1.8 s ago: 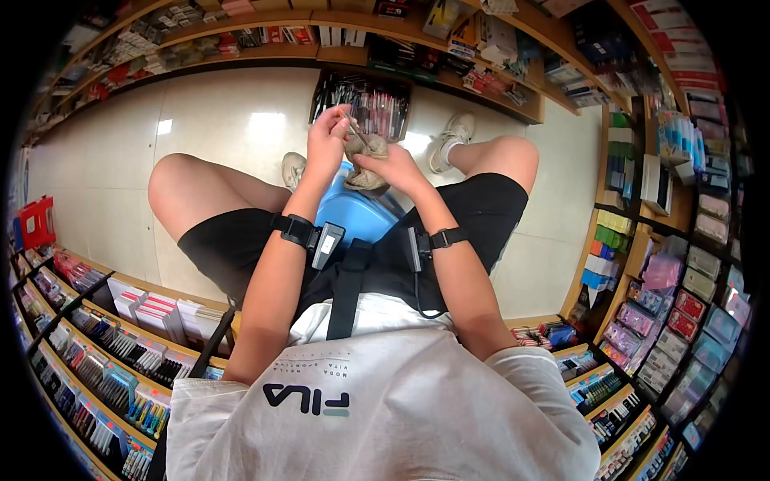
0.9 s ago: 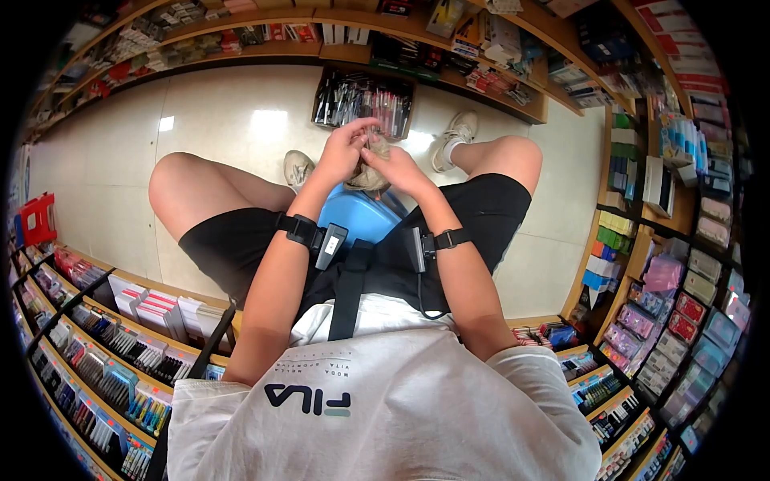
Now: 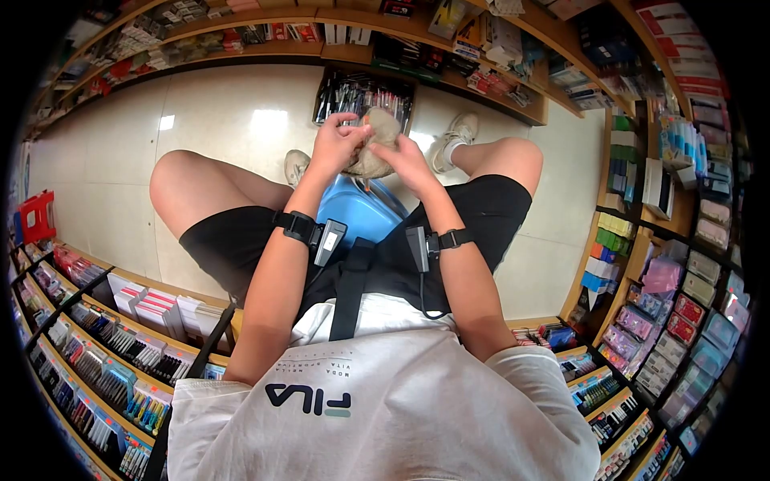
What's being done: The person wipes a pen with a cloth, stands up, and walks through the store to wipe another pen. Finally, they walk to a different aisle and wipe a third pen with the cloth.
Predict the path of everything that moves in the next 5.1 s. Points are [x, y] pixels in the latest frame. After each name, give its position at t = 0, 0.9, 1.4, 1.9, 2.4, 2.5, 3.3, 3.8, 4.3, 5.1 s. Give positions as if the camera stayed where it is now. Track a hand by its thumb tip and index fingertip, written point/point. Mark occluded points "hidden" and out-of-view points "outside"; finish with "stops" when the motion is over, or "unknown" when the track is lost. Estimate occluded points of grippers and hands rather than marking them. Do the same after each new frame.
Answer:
beige cleaning cloth: [378, 144] [390, 130] [392, 127] [409, 125] [397, 124] [380, 132] [390, 121] [381, 128] [374, 131] [375, 173]
clear pen with orange tip: [365, 127] [372, 139] [392, 135] [383, 141] [401, 132] [400, 126] [397, 131] [401, 123] [394, 124] [368, 129]
left hand: [366, 127]/[365, 124] [378, 141]/[384, 137] [374, 147]/[380, 151] [379, 148]/[380, 144] [372, 149]/[379, 147] [373, 148]/[379, 144] [376, 151]/[378, 148] [372, 153]/[378, 144] [368, 155]/[371, 144] [370, 131]/[366, 122]
right hand: [373, 146]/[374, 136] [397, 126]/[399, 121] [410, 121]/[407, 117] [429, 116]/[423, 113] [408, 120]/[405, 118] [397, 127]/[394, 125] [417, 115]/[407, 113] [399, 123]/[394, 121] [388, 130]/[384, 129] [371, 154]/[367, 149]

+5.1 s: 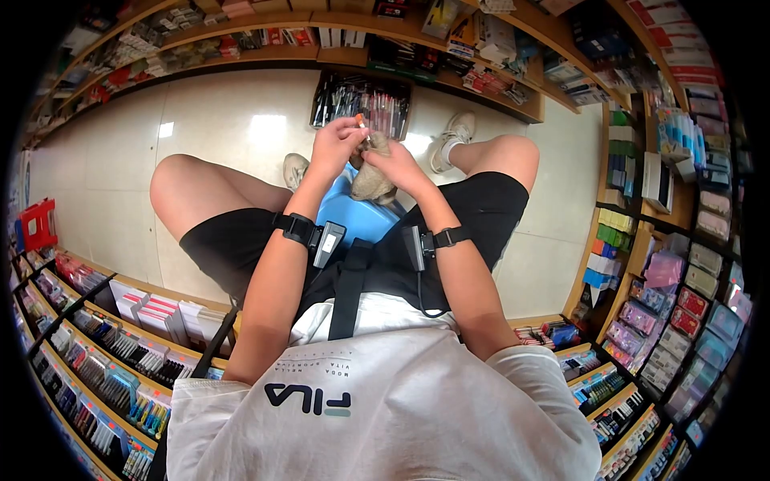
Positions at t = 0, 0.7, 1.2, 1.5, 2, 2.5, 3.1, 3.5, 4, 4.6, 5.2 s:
right hand: [367, 154]/[363, 149] [367, 159]/[359, 146] [369, 162]/[361, 147] [372, 154]/[371, 131] [371, 163]/[367, 139] [371, 160]/[365, 139] [372, 159]/[370, 140] [368, 162]/[371, 138] [364, 151]/[364, 140] [367, 142]/[362, 149] [366, 145]/[355, 147]

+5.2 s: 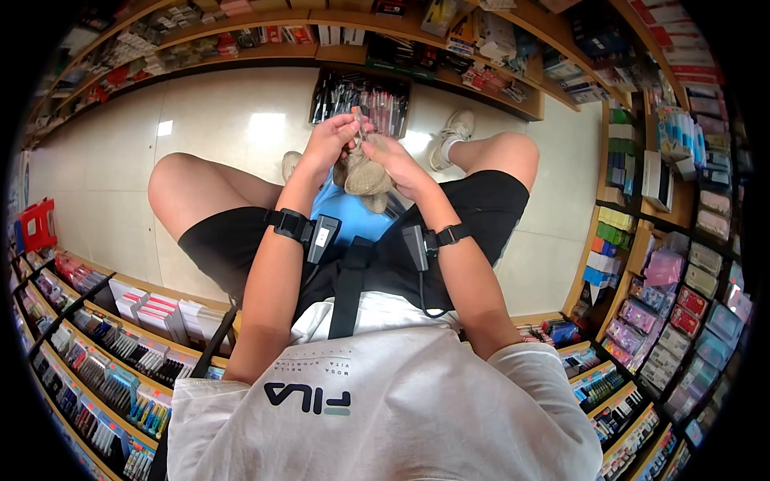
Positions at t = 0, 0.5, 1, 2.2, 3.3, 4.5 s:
beige cleaning cloth: [366, 176] [370, 173] [369, 173] [391, 127] [405, 127] [375, 129]
clear pen with orange tip: [359, 127] [361, 123] [362, 122] [367, 134] [377, 134] hidden
left hand: [359, 122]/[366, 123] [357, 125]/[361, 124] [367, 125]/[370, 118] [372, 134]/[365, 148] [375, 130]/[381, 134] [358, 137]/[362, 131]
right hand: [365, 143]/[354, 145] [373, 130]/[357, 138] [376, 129]/[363, 136] [427, 114]/[401, 111] [429, 117]/[399, 104] [400, 120]/[399, 112]

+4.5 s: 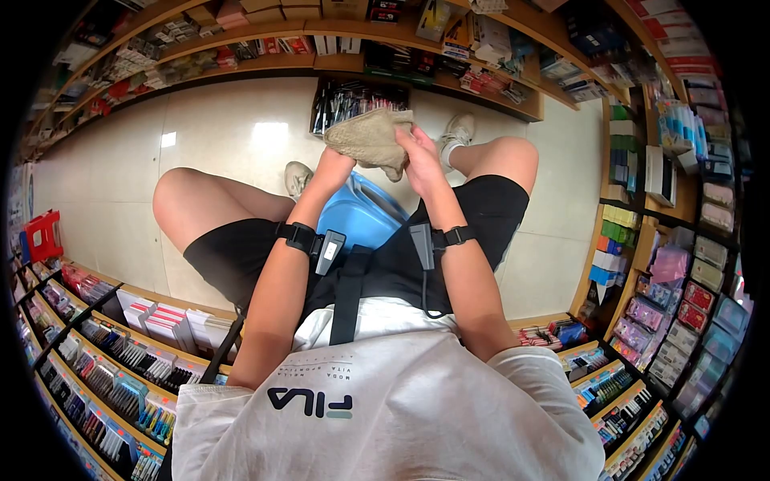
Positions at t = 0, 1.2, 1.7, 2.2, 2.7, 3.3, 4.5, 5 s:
beige cleaning cloth: [373, 138] [398, 123] [380, 137] [379, 136] [382, 136] [371, 143] [362, 169] [373, 150]
clear pen with orange tip: hidden [377, 154] [362, 164] [367, 172] [369, 173] hidden [348, 132] [348, 118]
left hand: [357, 146]/[361, 140] [375, 150]/[373, 169] [364, 165]/[365, 162] [367, 164]/[375, 167] [372, 165]/[378, 165] [372, 155]/[372, 144] [336, 125]/[343, 123] [334, 110]/[334, 103]
right hand: [397, 128]/[396, 121] [418, 122]/[409, 114] [400, 127]/[394, 120] [396, 132]/[395, 123] [400, 129]/[402, 120] [381, 141]/[381, 134] [365, 153]/[363, 151] [384, 137]/[377, 130]

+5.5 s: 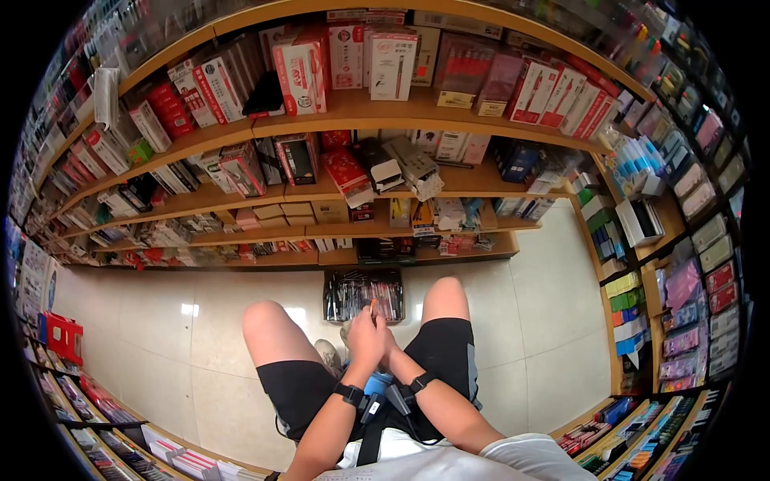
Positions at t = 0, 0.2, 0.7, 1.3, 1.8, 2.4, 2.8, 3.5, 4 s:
beige cleaning cloth: [349, 333] [353, 333] [392, 322] [384, 320] [379, 327] [398, 322] [397, 324] [392, 323] [394, 331]
left hand: [379, 314]/[374, 315] [384, 312]/[381, 311] [378, 318]/[380, 320] [367, 327]/[368, 326] [370, 334]/[370, 330] [386, 341]/[383, 343] [390, 346]/[386, 355] stops
right hand: [368, 318]/[359, 317] [373, 317]/[365, 316] [402, 315]/[394, 317] [410, 301]/[383, 302] [379, 315]/[379, 310] [402, 308]/[390, 309] [400, 309]/[389, 311] stops

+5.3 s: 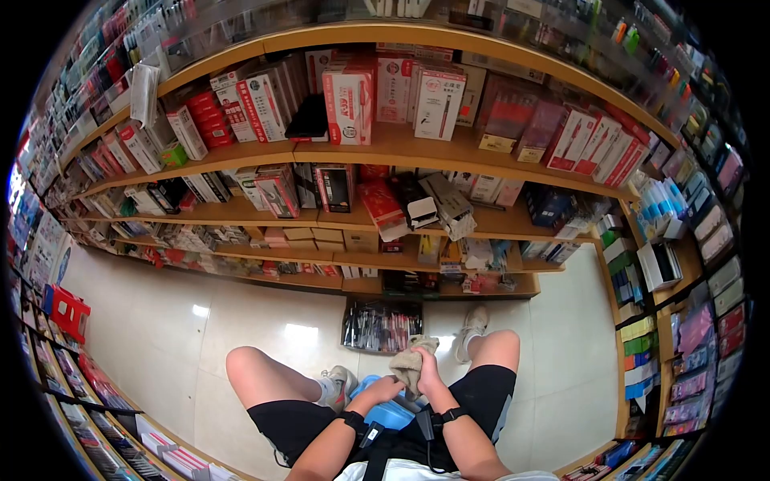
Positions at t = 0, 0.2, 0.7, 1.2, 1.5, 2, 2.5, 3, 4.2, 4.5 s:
left hand: [406, 383]/[400, 386] [405, 383]/[399, 385] [403, 383]/[396, 389] [405, 381]/[397, 391] [407, 382]/[401, 388] [409, 383]/[399, 395] [413, 383]/[401, 396] [390, 363]/[386, 371] [378, 370]/[376, 365] [380, 371]/[378, 367]
right hand: [415, 348]/[407, 349] [415, 347]/[409, 348] [415, 347]/[410, 346] [417, 346]/[414, 343] [423, 345]/[418, 344] [419, 347]/[412, 347] [422, 346]/[412, 347] [420, 343]/[415, 342] [395, 351]/[400, 348] [397, 351]/[403, 346]

